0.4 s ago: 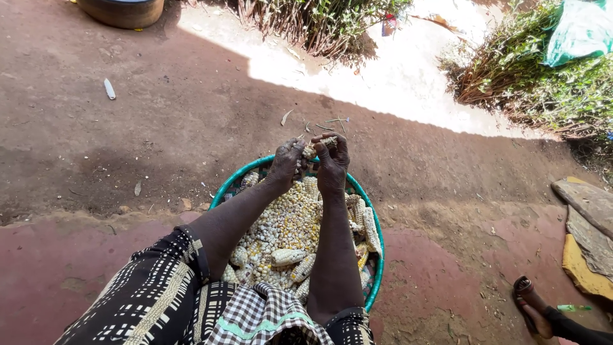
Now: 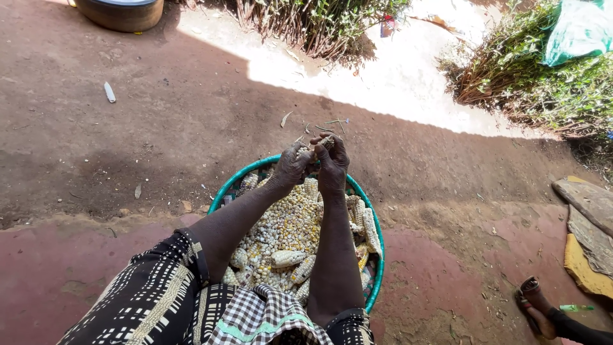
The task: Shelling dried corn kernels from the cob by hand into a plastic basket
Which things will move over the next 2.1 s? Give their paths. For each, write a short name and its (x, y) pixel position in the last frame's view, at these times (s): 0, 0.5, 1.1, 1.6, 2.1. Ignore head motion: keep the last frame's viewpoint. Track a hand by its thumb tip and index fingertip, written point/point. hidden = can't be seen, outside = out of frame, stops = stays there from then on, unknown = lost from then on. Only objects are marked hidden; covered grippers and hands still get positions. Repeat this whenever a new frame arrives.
partly shelled corn cob: (316, 148) (319, 147) (319, 148) (328, 156) (401, 232)
left hand: (314, 151)/(312, 153) (314, 148)/(313, 154) (317, 152)/(311, 157) (315, 154)/(315, 167) (326, 170)/(328, 176)
right hand: (317, 143)/(323, 135) (324, 140)/(325, 135) (317, 140)/(320, 138) (320, 147)/(329, 141) (399, 220)/(411, 219)

